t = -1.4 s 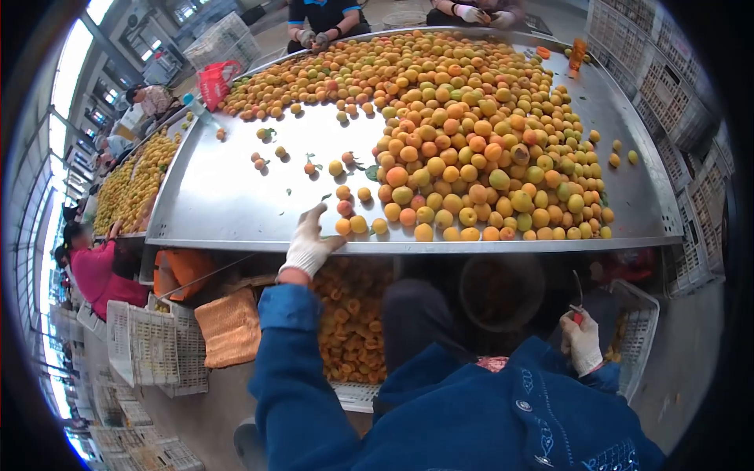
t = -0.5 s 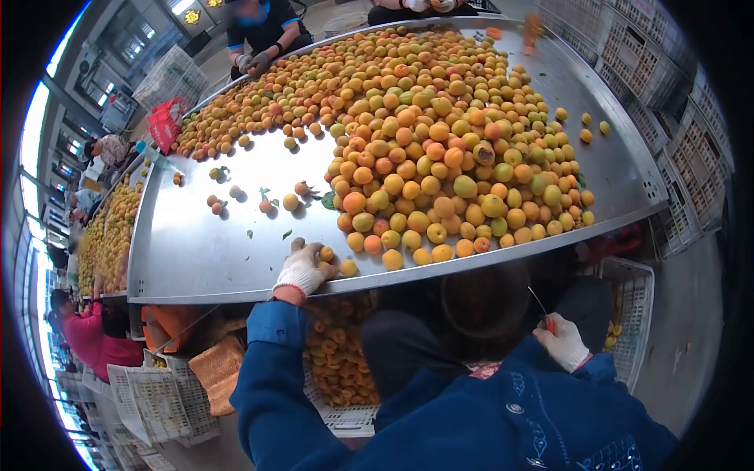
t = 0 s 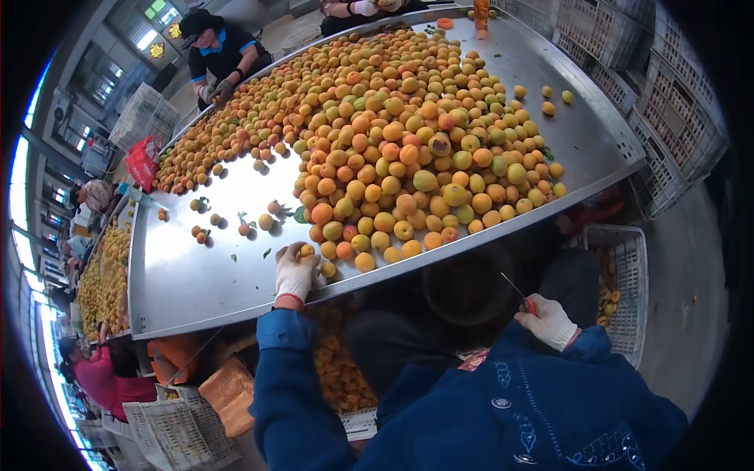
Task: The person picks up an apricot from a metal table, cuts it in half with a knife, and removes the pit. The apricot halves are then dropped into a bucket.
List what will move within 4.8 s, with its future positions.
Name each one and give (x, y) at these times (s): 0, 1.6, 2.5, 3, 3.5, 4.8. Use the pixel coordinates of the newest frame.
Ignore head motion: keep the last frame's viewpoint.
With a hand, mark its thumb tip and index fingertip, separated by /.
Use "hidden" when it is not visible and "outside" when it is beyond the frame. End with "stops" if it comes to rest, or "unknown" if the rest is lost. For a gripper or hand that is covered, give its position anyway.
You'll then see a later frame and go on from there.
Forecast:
curved knife with red handle: (525, 301) (513, 294) (520, 292) (522, 277) (530, 337) (525, 338)
large orange apricot: hidden hidden (321, 207) (440, 281) (510, 335) (480, 333)
yellowish apricot: (266, 221) (296, 200) hidden hidden hidden hidden
left hand: (317, 258)/(306, 245) (303, 205)/(302, 189) (326, 211)/(319, 200) (402, 273)/(449, 266) (488, 333)/(509, 314) (445, 326)/(483, 311)
right hand: (519, 315)/(528, 310) (507, 307)/(517, 301) (517, 304)/(523, 307) (521, 301)/(516, 299) (534, 355)/(537, 349) (525, 347)/(519, 369)

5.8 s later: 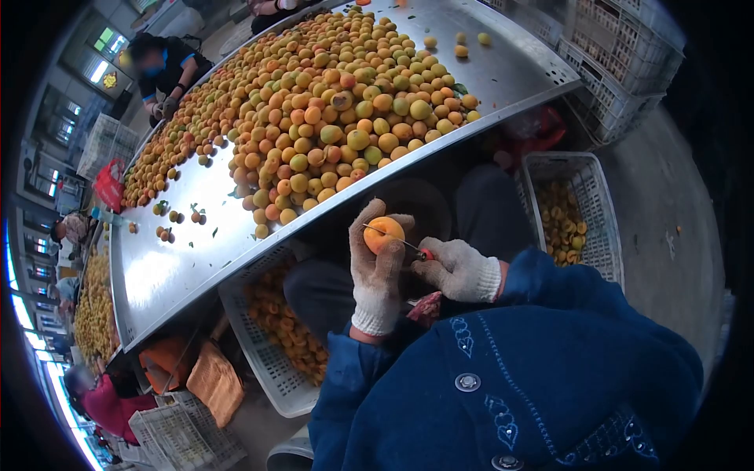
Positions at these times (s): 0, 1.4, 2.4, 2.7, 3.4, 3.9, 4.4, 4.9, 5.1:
curved knife with red handle: (412, 247) (413, 244) (415, 241) (415, 248) (427, 254) (434, 259) (449, 221) (443, 244) (478, 195)
large orange apricot: (383, 235) (389, 232) (393, 234) (389, 241) (405, 242) (415, 250) (397, 243) (392, 246) (401, 248)
left hand: (376, 236)/(387, 207) (376, 232)/(394, 207) (398, 233)/(390, 211) (401, 236)/(393, 218) (413, 249)/(404, 222) (426, 260)/(415, 227) (403, 244)/(396, 225) (377, 239)/(384, 219) (411, 251)/(400, 224)
right hand: (415, 267)/(416, 263) (413, 263)/(408, 251) (414, 257)/(417, 250) (412, 265)/(411, 266) (423, 267)/(423, 221) (424, 271)/(416, 229) (429, 246)/(428, 216) (430, 273)/(420, 237) (448, 228)/(443, 222)

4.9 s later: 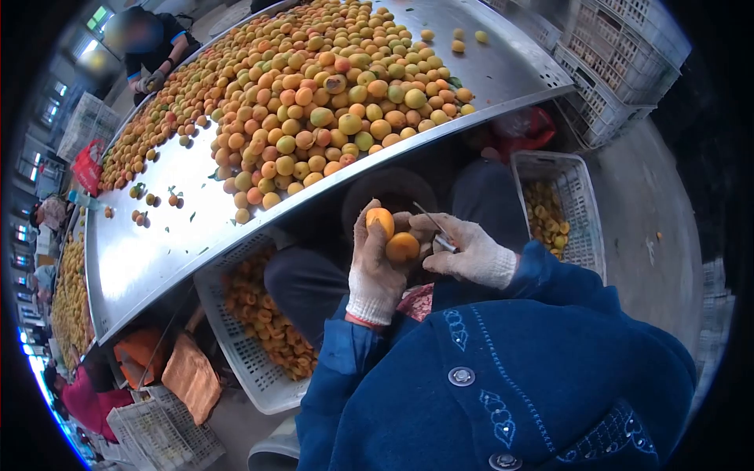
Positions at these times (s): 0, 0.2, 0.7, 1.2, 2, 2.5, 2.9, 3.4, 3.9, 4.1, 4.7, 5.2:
curved knife with red handle: (441, 233) (482, 184) (489, 173) (462, 184) (481, 181) (503, 166) (421, 204) (409, 211) (412, 197) (408, 199) (391, 182) (409, 208)
large orange apricot: (389, 233) (398, 236) (422, 250) (433, 264) (440, 266) (433, 253) (415, 243) hidden hidden hidden hidden hidden
small orange apricot: hidden hidden hidden hidden hidden hidden (266, 203) (266, 203) (266, 203) (254, 198) (298, 211) (382, 236)
left hand: (375, 224)/(380, 205) (409, 239)/(397, 211) (438, 254)/(427, 231) (444, 265)/(434, 242) (455, 271)/(446, 248) (432, 241)/(441, 237) (426, 245)/(423, 227) (233, 257)/(226, 251) (256, 200)/(247, 194) (256, 199)/(247, 192) (284, 215)/(298, 187) (380, 233)/(381, 205)
right hand: (427, 263)/(416, 225) (450, 215)/(445, 210) (438, 187)/(433, 176) (420, 206)/(420, 202) (461, 172)/(457, 187) (480, 157)/(476, 173) (410, 220)/(418, 210) (404, 227)/(408, 234) (404, 210)/(413, 219) (400, 211)/(410, 220) (388, 197)/(388, 210) (406, 230)/(406, 234)

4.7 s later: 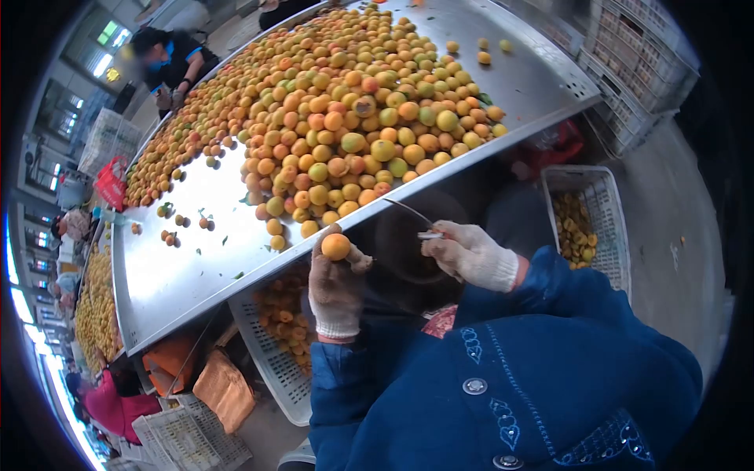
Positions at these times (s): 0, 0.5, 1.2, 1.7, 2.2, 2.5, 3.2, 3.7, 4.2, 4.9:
curved knife with red handle: (431, 227) (449, 255) (447, 281) (449, 275) (449, 273) (451, 263) (457, 277) (447, 274) stops
small orange apricot: (336, 246) (420, 271) (425, 273) (429, 275) (428, 277) (426, 275) (414, 267) (417, 262) (422, 255) (420, 256)
left hand: (326, 259)/(336, 228) (421, 280)/(421, 248) (423, 283)/(433, 256) (433, 282)/(436, 262) (437, 284)/(437, 270) (438, 282)/(437, 266) (405, 272)/(432, 254) (413, 270)/(421, 239) (415, 260)/(430, 233) (399, 255)/(435, 234)
right hand: (429, 243)/(428, 254) (447, 278)/(445, 278) (451, 299)/(455, 290) (450, 293)/(461, 287) (446, 289)/(449, 290) (450, 270)/(452, 295) (454, 296)/(460, 292) (443, 292)/(448, 285) (442, 289)/(444, 273) (440, 285)/(444, 269)

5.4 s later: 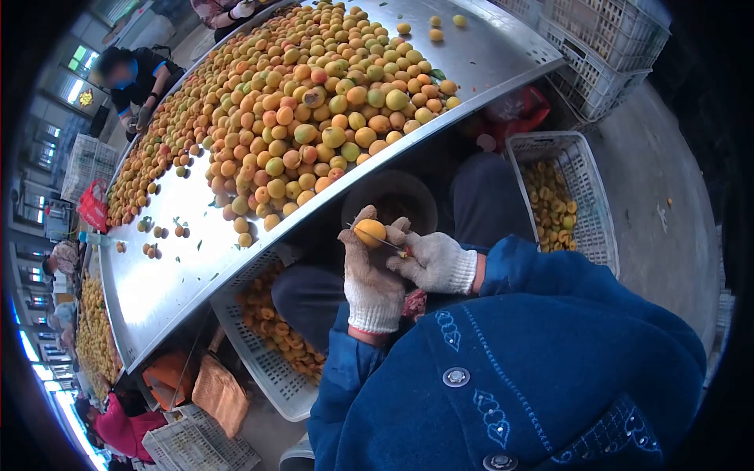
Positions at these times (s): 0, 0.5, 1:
left hand: (337, 236)/(371, 207) (332, 233)/(374, 214) (368, 237)/(374, 216)

